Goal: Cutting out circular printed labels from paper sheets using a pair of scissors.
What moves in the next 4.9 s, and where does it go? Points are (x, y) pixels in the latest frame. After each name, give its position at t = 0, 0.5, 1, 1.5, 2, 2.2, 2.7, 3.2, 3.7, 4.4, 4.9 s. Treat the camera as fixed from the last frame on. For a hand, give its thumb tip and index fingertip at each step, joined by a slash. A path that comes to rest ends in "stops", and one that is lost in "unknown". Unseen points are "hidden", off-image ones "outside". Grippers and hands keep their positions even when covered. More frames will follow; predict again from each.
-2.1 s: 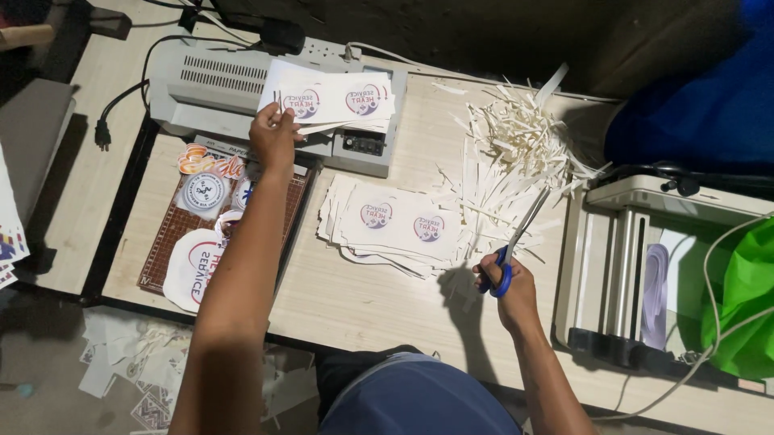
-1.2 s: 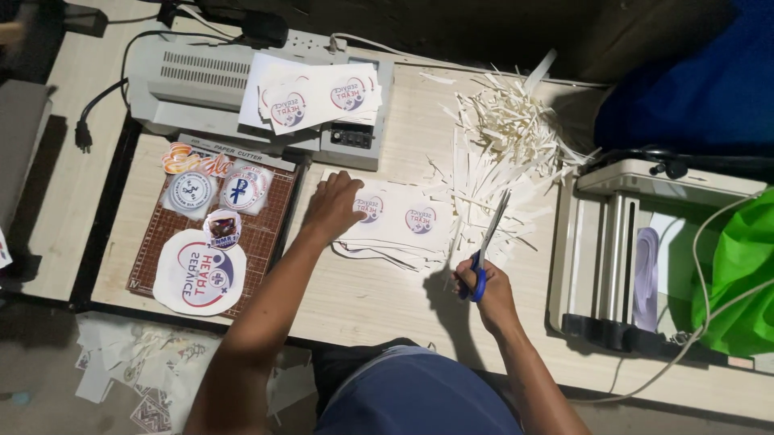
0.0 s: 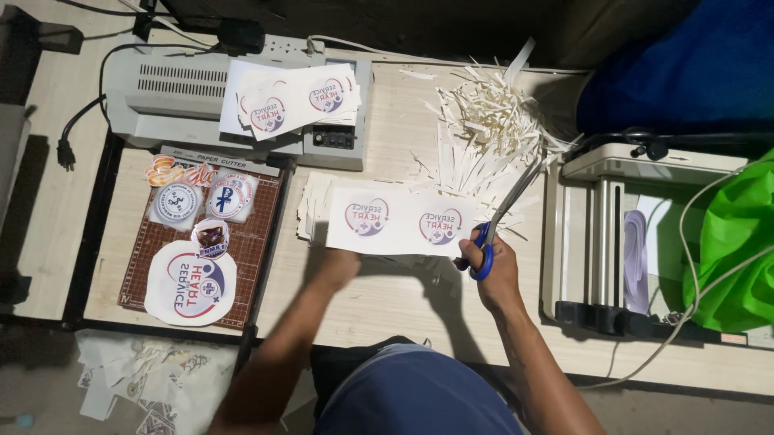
blue-handled scissors: (491, 227) (459, 239) (425, 267) (430, 265) (443, 254) (449, 252) (458, 250) (485, 240) (483, 228) (432, 264) (433, 262)
paper sheet with two heart logos: (402, 222) (371, 224) (349, 210) (353, 208) (375, 216) (383, 218) (394, 215) (396, 202) (428, 182) (395, 152) (398, 150)
left hand: (359, 240)/(366, 214) (420, 236)/(413, 228) (406, 213)/(403, 198) (410, 210)/(409, 198) (427, 226)/(421, 216) (434, 230)/(433, 222) (444, 230)/(441, 226) (434, 236)/(430, 225) (434, 238)/(427, 224) (406, 205)/(401, 194) (408, 206)/(405, 196)
right hand: (462, 243)/(466, 240) (435, 254)/(438, 252) (407, 294)/(412, 290) (413, 286)/(416, 291) (422, 276)/(427, 283) (425, 273)/(430, 281) (434, 270)/(441, 280) (463, 253)/(456, 249) (453, 245)/(456, 245) (413, 288)/(417, 288) (415, 283)/(422, 291)

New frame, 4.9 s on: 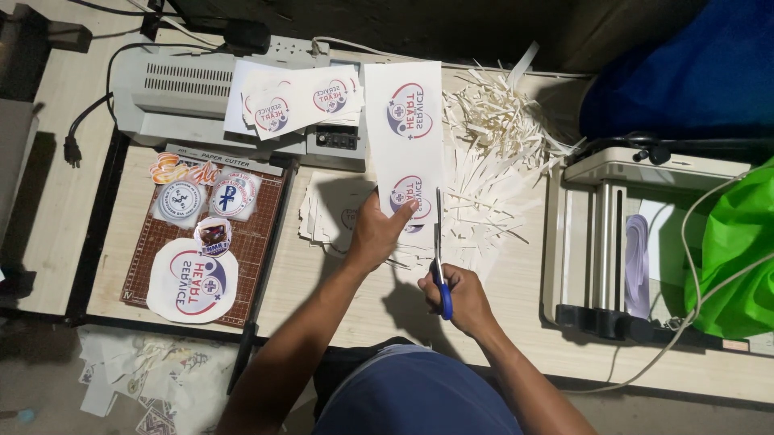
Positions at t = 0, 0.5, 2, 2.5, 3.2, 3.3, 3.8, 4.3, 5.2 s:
blue-handled scissors: (439, 261) (447, 248) (459, 238) (462, 237) (473, 223) (473, 223) (502, 206) (537, 206) (439, 263)
paper sheet with two heart logos: (406, 149) (423, 167) (433, 185) (431, 187) (442, 202) (443, 203) (450, 215) (442, 207) (374, 196)
left hand: (416, 204)/(413, 194) (426, 222)/(422, 208) (434, 242)/(430, 230) (435, 242)/(433, 230) (441, 258)/(439, 238) (441, 258)/(438, 239) (434, 263)/(433, 245) (370, 196)/(378, 178) (419, 203)/(415, 190)
right hand: (421, 281)/(427, 290) (426, 272)/(429, 276) (434, 255)/(437, 264) (435, 257)/(436, 261) (447, 234)/(442, 236) (448, 234)/(443, 238) (478, 221)/(477, 226) (498, 222)/(500, 222) (418, 286)/(422, 283)

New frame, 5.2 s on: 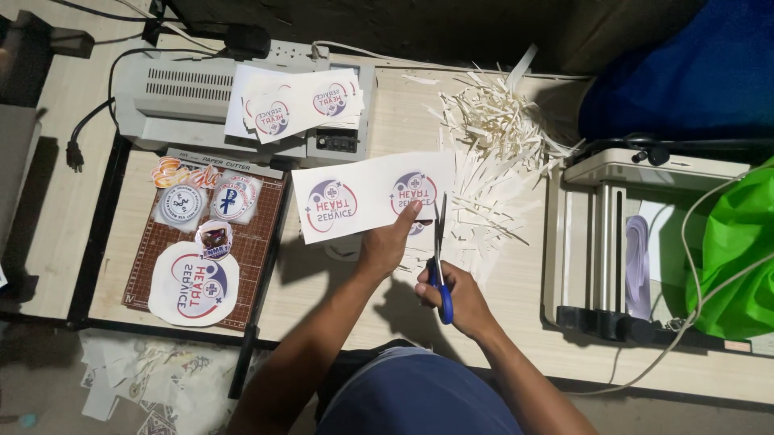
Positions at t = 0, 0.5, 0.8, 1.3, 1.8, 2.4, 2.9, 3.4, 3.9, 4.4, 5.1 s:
blue-handled scissors: (438, 263) (441, 258) (444, 258) (463, 248) (470, 247) (498, 229) (434, 268) (437, 263) (441, 257) (448, 247) (456, 241)
paper sheet with two heart logos: (373, 197) (378, 199) (381, 199) (401, 209) (404, 205) (444, 183) (399, 154) (405, 160) (416, 162) (425, 172) (436, 184)
left hand: (418, 204)/(413, 191) (421, 205)/(418, 193) (424, 208)/(421, 199) (444, 225)/(438, 216) (445, 224)/(437, 216) (443, 235)/(438, 218) (409, 199)/(405, 181) (413, 204)/(410, 187) (416, 210)/(413, 186) (422, 222)/(422, 199) (429, 234)/(428, 213)
right hand: (417, 287)/(421, 284) (419, 278)/(426, 287) (421, 279)/(427, 286) (438, 264)/(443, 275) (447, 263)/(449, 267) (465, 243)/(468, 245) (415, 295)/(420, 291) (419, 285)/(423, 290) (420, 279)/(427, 284) (424, 270)/(429, 277) (431, 261)/(435, 267)

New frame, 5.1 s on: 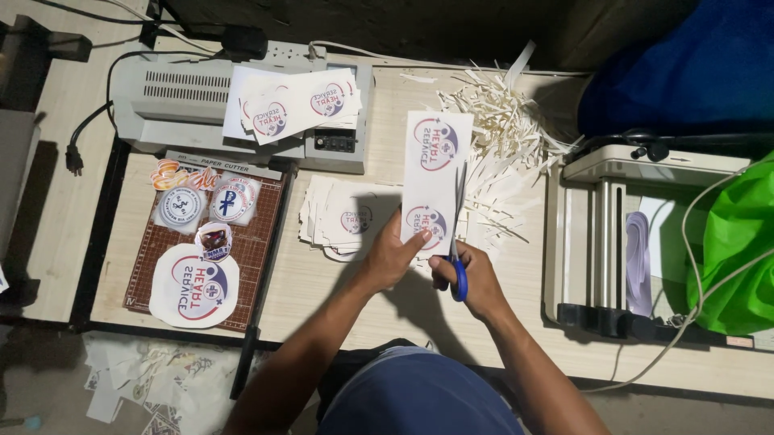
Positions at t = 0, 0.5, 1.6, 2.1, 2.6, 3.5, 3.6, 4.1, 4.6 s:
blue-handled scissors: (455, 239) (460, 236) (473, 227) (495, 218) (525, 213) (485, 226) (484, 226) (479, 230) (473, 237)
paper sheet with two heart logos: (434, 182) (439, 190) (449, 210) (456, 222) (441, 218) (307, 108) (304, 103) stops
left hand: (428, 232)/(427, 211) (432, 239)/(432, 224) (440, 255)/(442, 236) (440, 265)/(442, 236) (392, 218)/(389, 202) (268, 131)/(268, 124) (263, 122)/(263, 117) (254, 114)/(252, 109) (311, 162)/(298, 149)
right hand: (431, 259)/(434, 265) (436, 248)/(436, 260) (448, 236)/(446, 242) (472, 227)/(471, 230) (491, 229)/(492, 226) (461, 241)/(460, 244) (460, 242)/(459, 246) (456, 245)/(457, 248) (453, 252)/(451, 255)

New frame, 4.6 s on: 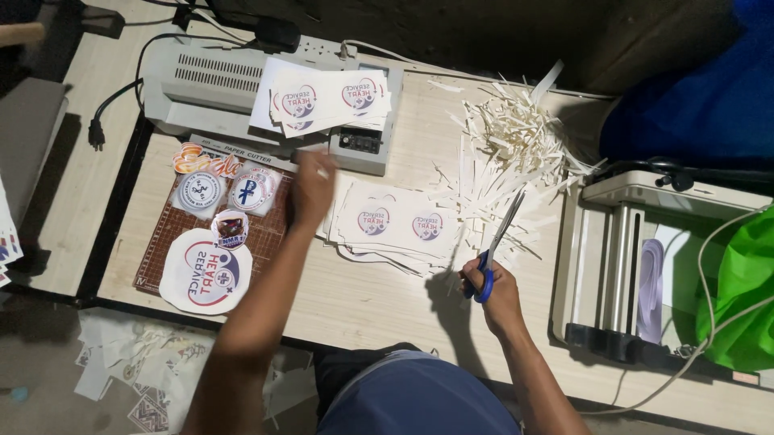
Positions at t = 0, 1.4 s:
left hand: (334, 164)/(323, 150) (356, 209)/(354, 199)

